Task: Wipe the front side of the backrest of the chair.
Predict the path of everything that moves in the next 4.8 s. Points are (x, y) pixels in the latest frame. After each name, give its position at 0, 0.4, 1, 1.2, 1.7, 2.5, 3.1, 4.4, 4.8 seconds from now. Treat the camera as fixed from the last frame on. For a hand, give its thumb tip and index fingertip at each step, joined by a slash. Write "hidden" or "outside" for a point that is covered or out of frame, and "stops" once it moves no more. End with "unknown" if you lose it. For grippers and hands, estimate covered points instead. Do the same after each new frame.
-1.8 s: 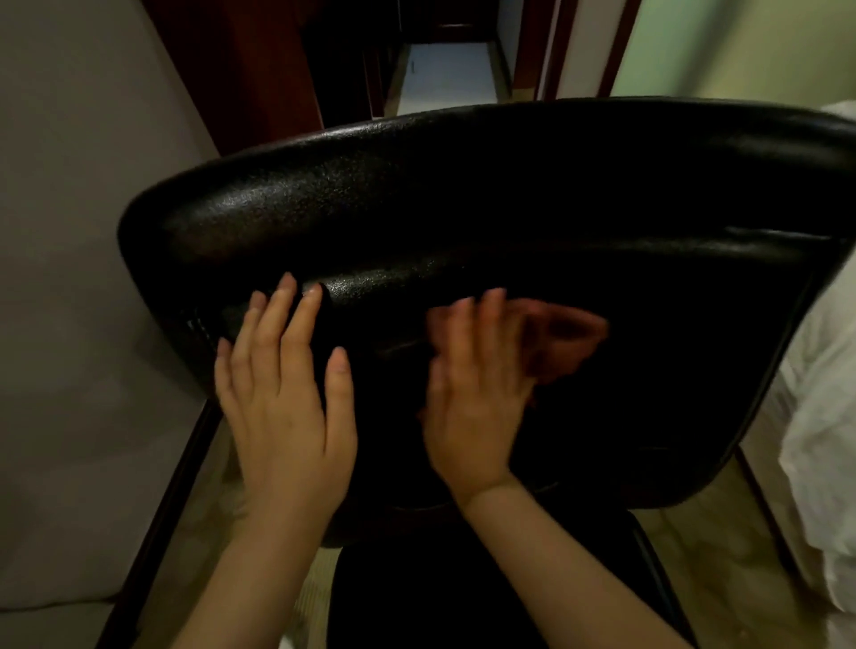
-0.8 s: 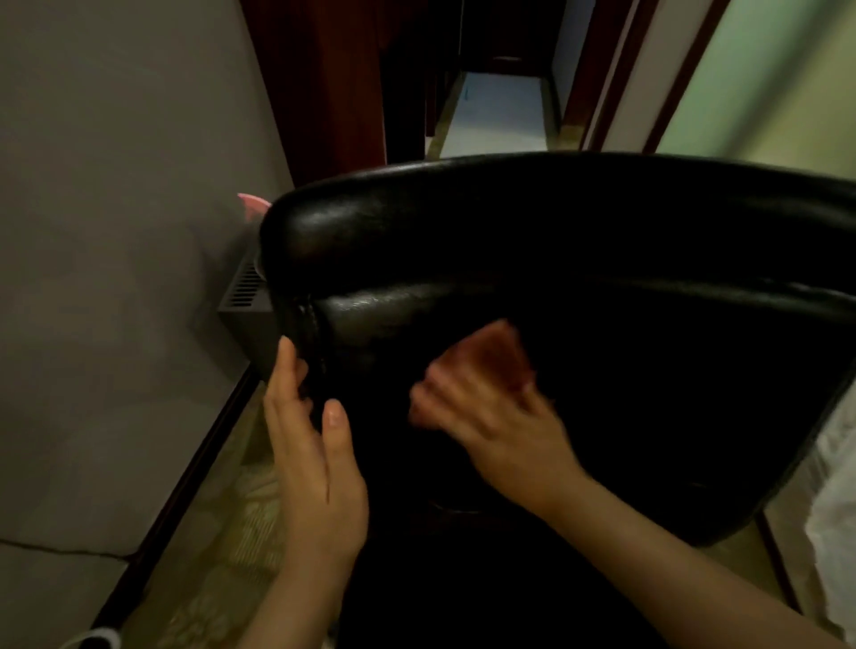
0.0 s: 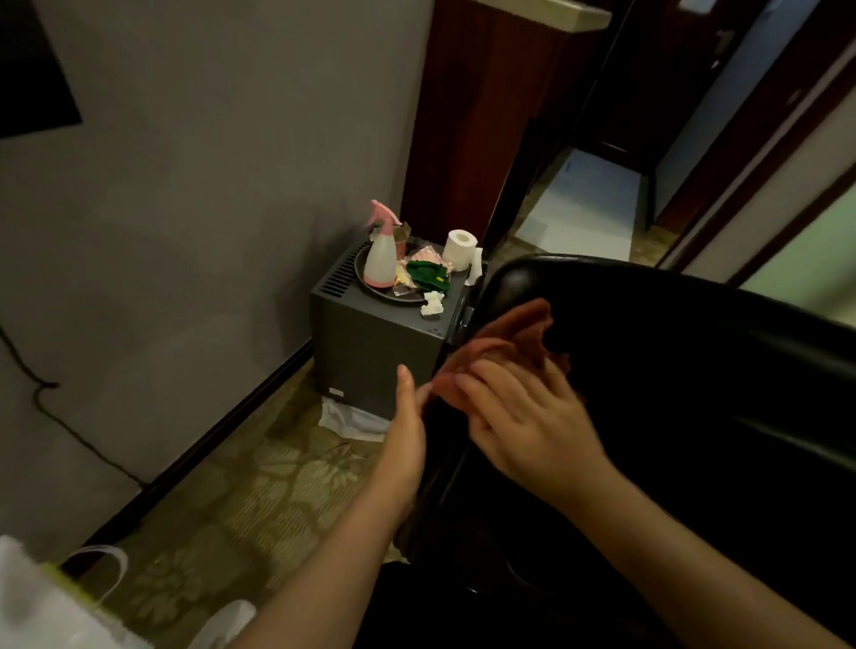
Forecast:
reddish cleaning cloth: (502, 348) (437, 432) (451, 425) (439, 464) (413, 446) (528, 617) (521, 590) (539, 476) (504, 469)
black leather swivel chair: (629, 468) (565, 463) (564, 482) (530, 496) (527, 483) (562, 502) (625, 524) (677, 488) (665, 503)
left hand: (412, 366)/(470, 379) (393, 342)/(460, 391) (398, 414)/(441, 445) (409, 408)/(452, 444) (378, 421)/(432, 448) (418, 474)/(423, 460) (414, 499)/(446, 487) (440, 493)/(464, 483) (448, 472)/(481, 470)
right hand: (473, 405)/(462, 365) (433, 518)/(432, 509) (429, 498)/(438, 489) (416, 530)/(423, 513) (398, 494)/(399, 480) (552, 646)/(527, 621) (538, 626)/(504, 600) (553, 512)/(516, 483) (505, 512)/(474, 479)

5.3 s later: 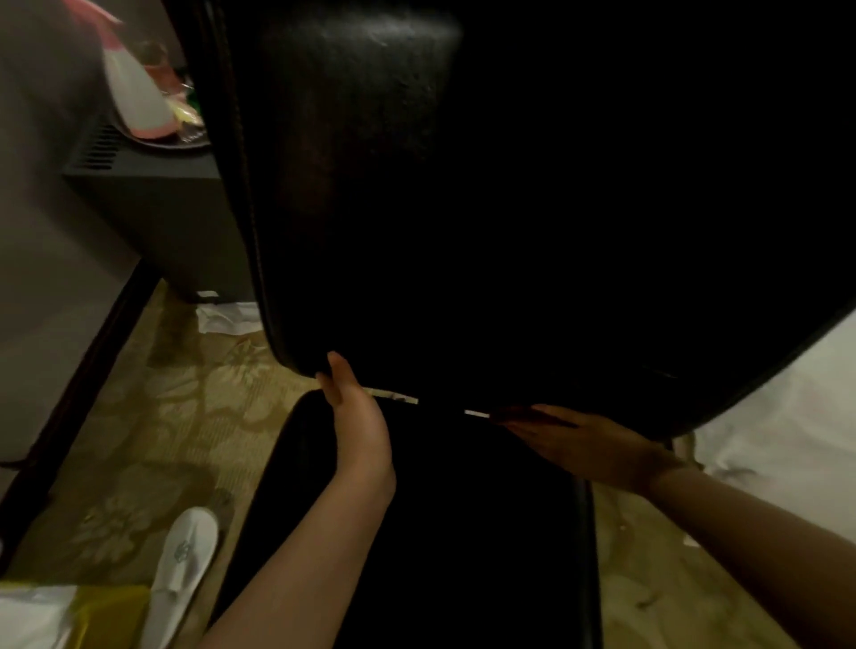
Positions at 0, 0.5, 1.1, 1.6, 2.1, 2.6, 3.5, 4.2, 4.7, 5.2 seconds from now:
reddish cleaning cloth: (519, 416) (536, 396) (619, 405) (708, 232) (582, 403) (683, 481) (840, 321) outside outside outside
black leather swivel chair: (495, 268) (522, 287) (528, 278) (519, 285) (535, 281) (748, 272) (732, 232) (594, 230) (403, 220) outside
left hand: (338, 336)/(348, 354) (439, 290)/(369, 349) (426, 291)/(364, 351) (421, 287)/(354, 358) (488, 301)/(425, 347) outside (839, 268)/outside outside outside unknown
right hand: (545, 431)/(503, 415) (560, 425)/(527, 403) (632, 422)/(595, 405) (673, 281)/(653, 246) (598, 425)/(561, 405) (654, 482)/(710, 453) (842, 314)/(839, 277) outside outside outside

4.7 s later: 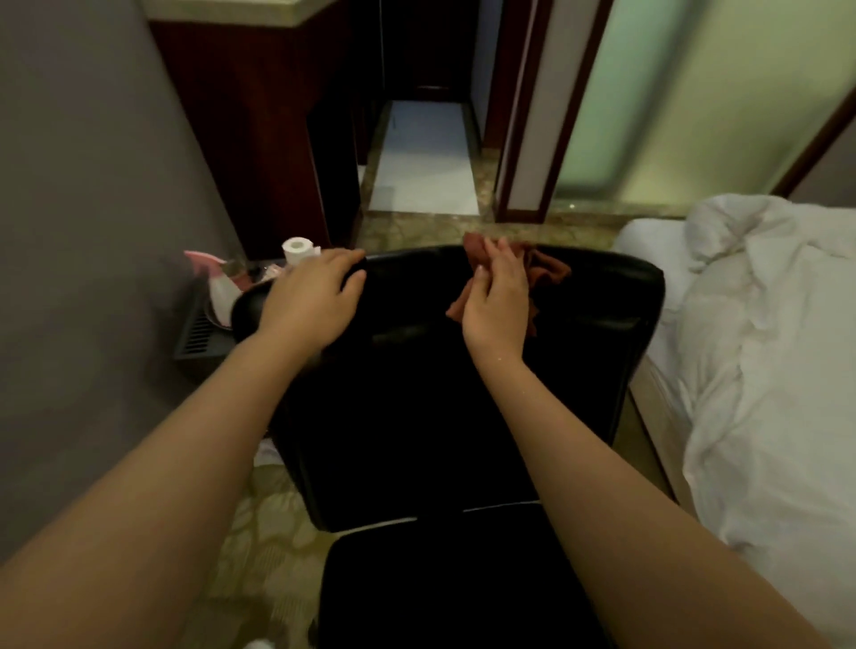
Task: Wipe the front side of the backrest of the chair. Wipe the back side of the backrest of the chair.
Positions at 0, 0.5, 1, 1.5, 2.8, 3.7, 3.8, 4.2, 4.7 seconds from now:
reddish cleaning cloth: (522, 272) (306, 311) outside hidden hidden hidden hidden hidden hidden
black leather swivel chair: (435, 422) (259, 529) outside hidden hidden hidden hidden hidden hidden
left hand: (362, 265)/(362, 242) (150, 313)/(172, 336) outside unknown
right hand: (484, 264)/(487, 236) (266, 314)/(266, 278) outside unknown

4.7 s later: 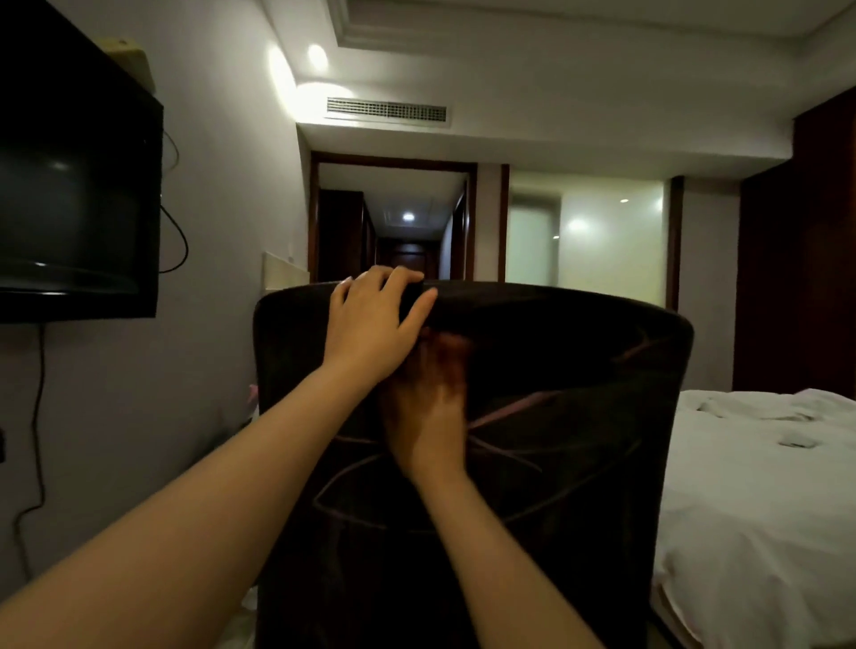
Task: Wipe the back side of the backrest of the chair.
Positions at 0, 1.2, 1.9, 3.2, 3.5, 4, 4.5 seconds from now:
reddish cleaning cloth: (439, 353) (403, 283) (326, 338) (350, 508) (447, 384) (449, 363) (405, 366)
black leather swivel chair: (475, 475) (477, 434) (485, 462) (458, 472) (460, 492) (472, 499) (463, 495)
left hand: (428, 286)/(419, 265) (278, 266)/(319, 287) (285, 269)/(305, 278) (312, 343)/(287, 322) (338, 348)/(303, 328) (413, 342)/(376, 306) (387, 336)/(365, 307)
right hand: (388, 391)/(389, 351) (363, 316)/(364, 274) (312, 393)/(292, 359) (369, 534)/(351, 522) (427, 421)/(408, 391) (430, 408)/(418, 375) (394, 411)/(385, 385)

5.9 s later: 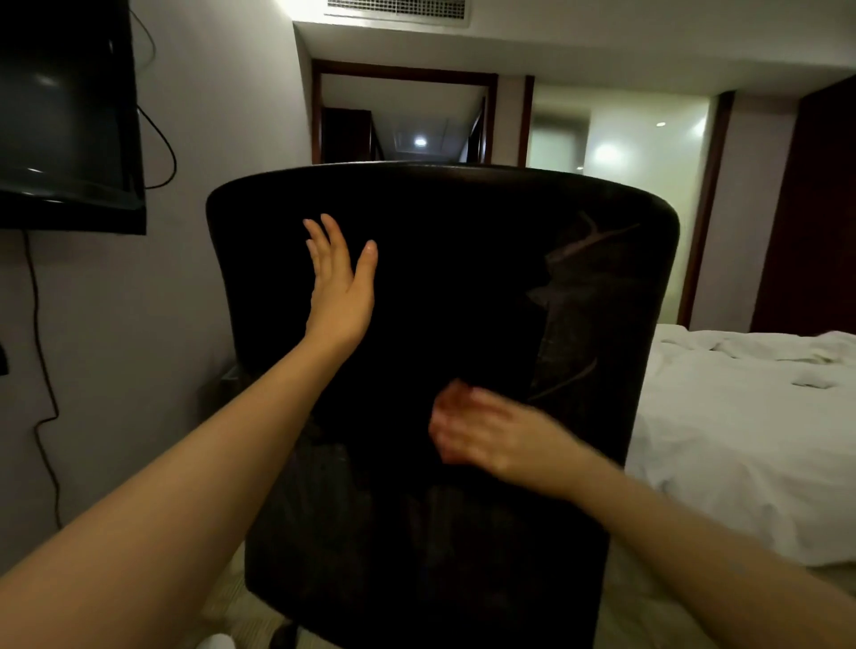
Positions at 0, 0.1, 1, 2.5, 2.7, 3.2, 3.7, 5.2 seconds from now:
reddish cleaning cloth: (455, 412) (491, 269) (516, 298) (649, 303) (565, 457) (528, 448) (433, 409) (343, 397)
black leather swivel chair: (435, 395) (429, 400) (425, 395) (444, 401) (443, 413) (436, 404) (451, 383) (446, 378)
left hand: (367, 239)/(322, 209) (361, 237)/(317, 210) (385, 217)/(318, 179) (486, 193)/(471, 152) (485, 200)/(470, 151) (482, 220)/(465, 142) (274, 326)/(239, 300) (230, 380)/(270, 384)
right hand: (463, 432)/(446, 423) (491, 305)/(469, 290) (520, 332)/(497, 302) (608, 305)/(638, 269) (544, 481)/(539, 435) (525, 467)/(504, 436) (431, 436)/(411, 402) (350, 424)/(324, 400)

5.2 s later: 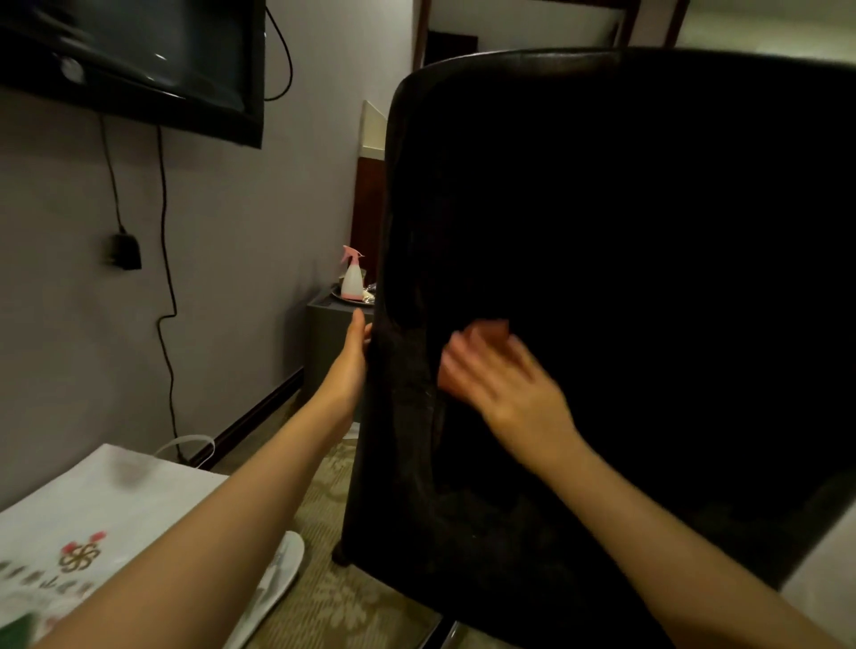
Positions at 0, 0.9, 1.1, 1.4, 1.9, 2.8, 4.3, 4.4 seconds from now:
reddish cleaning cloth: (475, 348) (421, 459) (439, 342) (418, 341) (422, 216) (412, 247) (392, 497) (407, 536)
black leather swivel chair: (595, 348) (589, 349) (601, 352) (603, 352) (591, 345) (577, 344) (500, 405) (502, 410)
left hand: (360, 309)/(390, 319) (345, 326)/(399, 338) (348, 323)/(402, 337) (340, 323)/(400, 341) (333, 324)/(395, 338) (351, 308)/(409, 324) (345, 478)/(370, 471) (337, 483)/(358, 475)
right hand: (479, 379)/(453, 348) (444, 483)/(411, 457) (448, 372)/(416, 343) (426, 390)/(394, 360) (408, 293)/(414, 261) (393, 311)/(398, 284) (403, 527)/(396, 502) (428, 566)/(415, 543)

